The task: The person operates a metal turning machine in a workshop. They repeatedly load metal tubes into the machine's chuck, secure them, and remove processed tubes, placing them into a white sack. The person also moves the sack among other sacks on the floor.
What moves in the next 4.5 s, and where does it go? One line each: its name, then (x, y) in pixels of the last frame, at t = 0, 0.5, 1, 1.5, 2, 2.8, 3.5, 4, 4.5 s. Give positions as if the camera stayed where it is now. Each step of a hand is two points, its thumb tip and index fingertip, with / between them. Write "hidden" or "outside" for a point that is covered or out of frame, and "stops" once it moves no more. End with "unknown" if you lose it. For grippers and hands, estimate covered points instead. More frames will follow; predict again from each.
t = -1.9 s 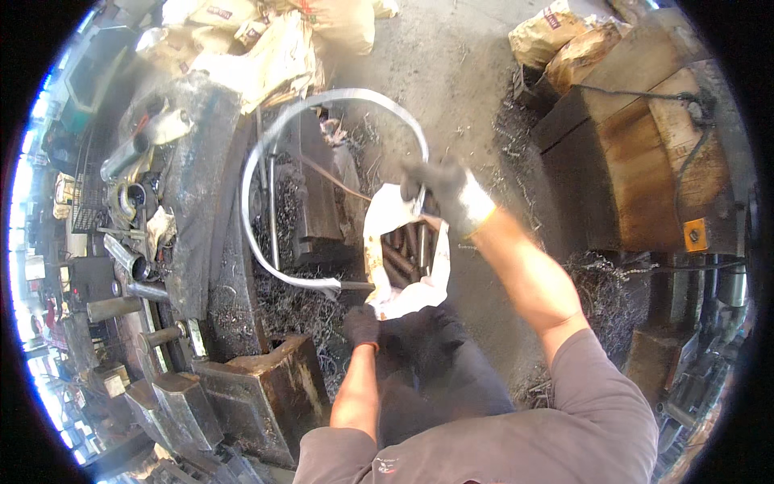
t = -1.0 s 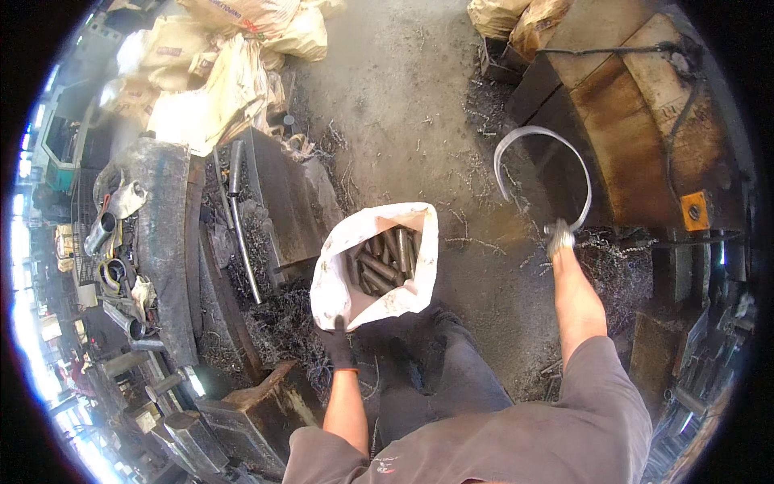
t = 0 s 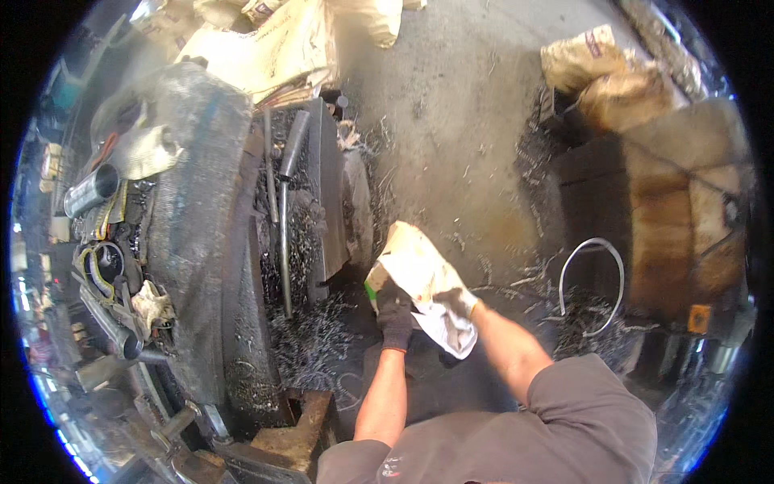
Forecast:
sack filled with metal tubes: (421, 284) (422, 243) outside hidden hidden hidden outside outside outside
left hand: (405, 298)/(398, 290) (378, 277)/(374, 278) (450, 48)/(445, 55) outside outside outside outside outside outside
right hand: (434, 286)/(429, 283) (455, 262)/(457, 263) (550, 85)/(553, 95) outside outside outside outside outside outside

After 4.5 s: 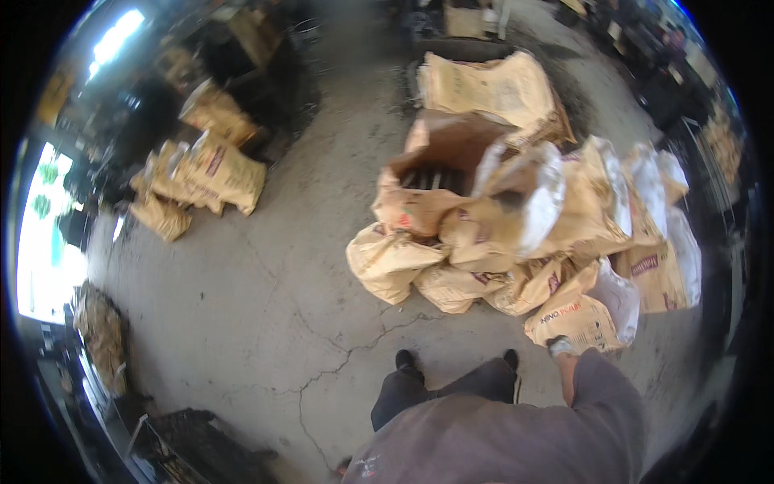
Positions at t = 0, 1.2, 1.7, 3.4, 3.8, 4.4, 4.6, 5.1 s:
sack filled with metal tubes: (584, 315) (544, 178) hidden hidden hidden hidden hidden hidden
empty tan sack with white lining: (484, 87) (484, 87) (484, 81) (458, 31) outside outside outside outside
left hand: (364, 438)/(360, 443) (220, 151)/(225, 151) (288, 105)/(289, 110) (424, 47)/(426, 55) outside/(391, 1) outside outside outside/(345, 4)
right hand: (540, 341)/(544, 339) (412, 93)/(418, 96) (441, 93)/(443, 96) outside outside outside outside outside

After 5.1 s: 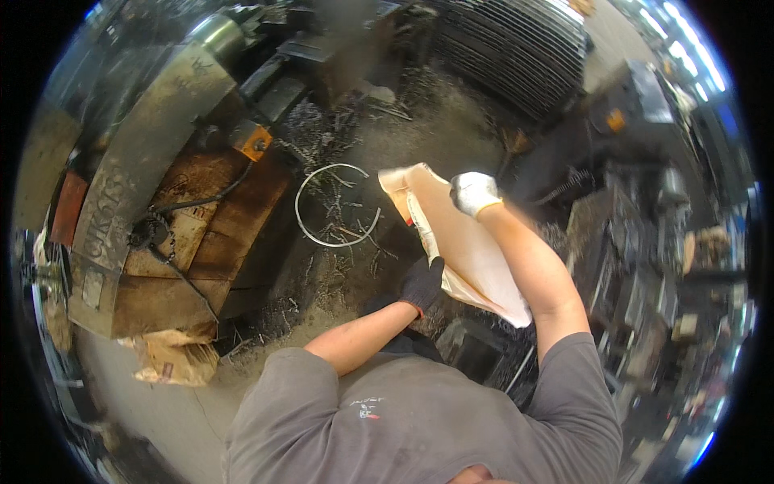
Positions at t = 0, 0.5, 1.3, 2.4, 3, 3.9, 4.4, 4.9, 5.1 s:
empty tan sack with white lining: (457, 244) (391, 162) (304, 165) (302, 167) (320, 156) (333, 191) (329, 189) (428, 276) (457, 295)
left hand: (442, 258)/(431, 261) (383, 198)/(371, 203) (302, 263)/(298, 269) (305, 226)/(304, 234) (352, 232)/(352, 266) (378, 255)/(381, 259) (373, 241)/(380, 246) (475, 314)/(470, 314) (484, 326)/(485, 319)
right hand: (455, 191)/(457, 192) (377, 174)/(382, 172) (316, 196)/(309, 190) (373, 179)/(365, 184) (407, 205)/(395, 210) (417, 197)/(415, 201) (349, 192)/(347, 191) (449, 130)/(445, 131) (493, 107)/(490, 107)

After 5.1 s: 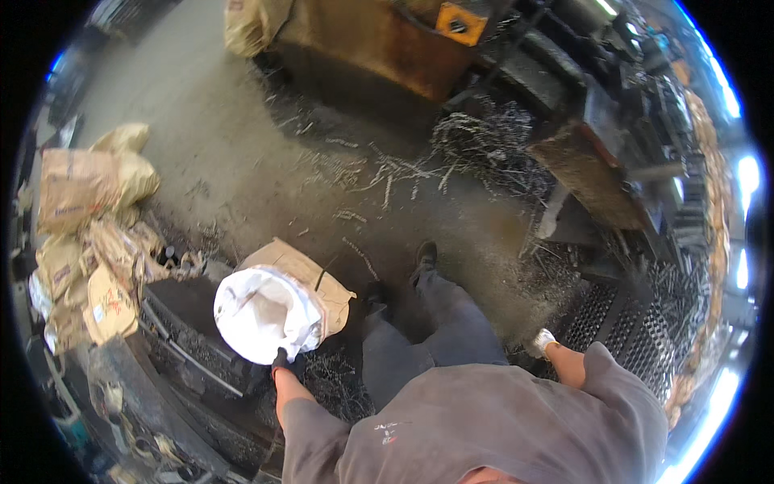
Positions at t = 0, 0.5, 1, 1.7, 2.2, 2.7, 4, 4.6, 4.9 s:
empty tan sack with white lining: (281, 309) (557, 161) stops
clump of curly metal shavings: hidden hidden hidden (662, 77) (607, 62) (684, 53) hidden hidden hidden
left hand: (278, 343)/(287, 343) (367, 247)/(356, 246) (330, 290)/(327, 277) (386, 46)/(367, 50) (393, 222)/(374, 225) (449, 196)/(431, 199) (621, 69)/(631, 55) (629, 67)/(636, 58) (629, 65)/(632, 56)
right hand: (536, 351)/(536, 347) (520, 356)/(520, 354) (551, 228)/(549, 226) (682, 93)/(678, 76) (616, 57)/(607, 57) (684, 55)/(684, 48) (619, 85)/(619, 88) (624, 85)/(613, 80) (624, 89)/(618, 76)

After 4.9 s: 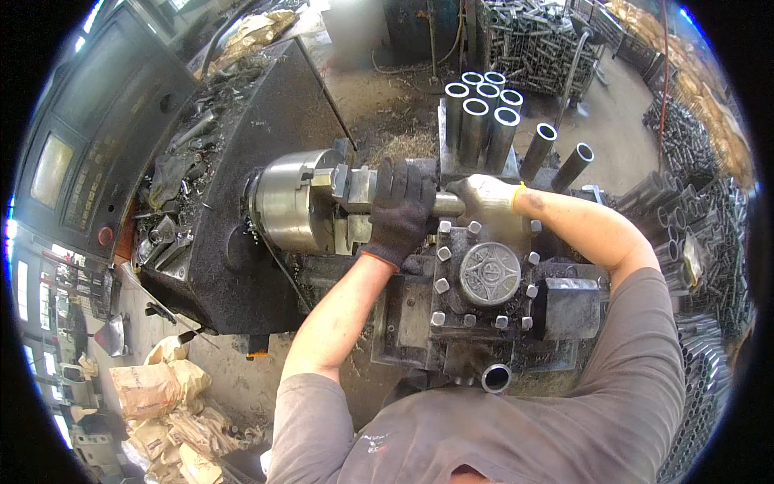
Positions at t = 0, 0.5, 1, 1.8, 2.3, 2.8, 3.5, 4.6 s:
solid metal gauge rod: (450, 203) (456, 200) (444, 196) (442, 199) (443, 200) (506, 196) hidden hidden
steel tube with machined end: (407, 206) (407, 206) (407, 206) (407, 206) (407, 206) (404, 205) (400, 203) (407, 232)
steel tube: (489, 373) (489, 373) (491, 370) (402, 321) (398, 327) (398, 327) (398, 327) (380, 323)
left hand: (429, 201)/(424, 184) (432, 206)/(434, 192) (488, 381)/(492, 350) (422, 325)/(414, 311) (389, 267)/(390, 232) (419, 211)/(416, 187) (374, 264)/(381, 256) (427, 294)/(423, 259)
right hand: (459, 218)/(450, 198) (463, 219)/(451, 195) (462, 215)/(456, 195) (463, 211)/(457, 209) (455, 216)/(456, 215) (532, 218)/(532, 217) (425, 215)/(404, 212) (408, 266)/(385, 252)

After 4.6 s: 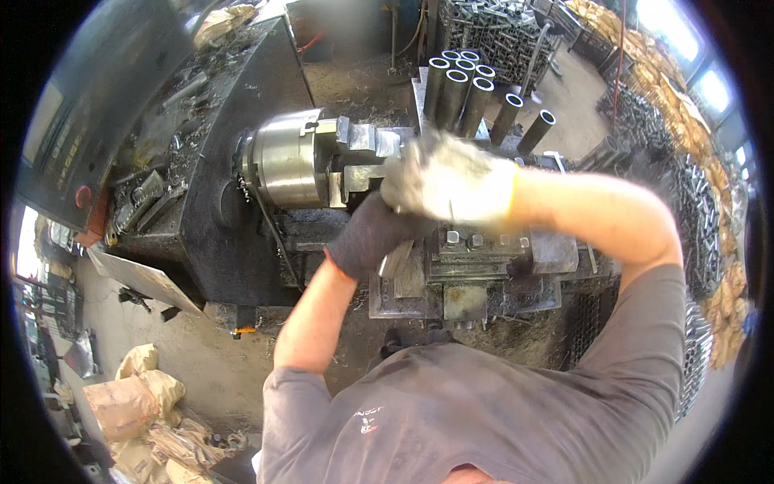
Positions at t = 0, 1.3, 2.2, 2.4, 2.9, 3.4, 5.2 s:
steel tube with machined end: (417, 163) (457, 168) (606, 188) (587, 276) (448, 358) (367, 412) outside
steel tube: (397, 252) (393, 150) (404, 153) (404, 153) (404, 153) hidden hidden
left hand: (433, 226)/(421, 200) (226, 343)/(242, 347) (125, 155)/(102, 144) (133, 153)/(110, 138) (444, 378)/(423, 353) (444, 482)/(440, 483) outside
right hand: (421, 191)/(400, 178) (408, 153)/(397, 150) (607, 195)/(609, 158) (579, 296)/(583, 249) (447, 388)/(439, 379) (380, 433)/(373, 425) outside

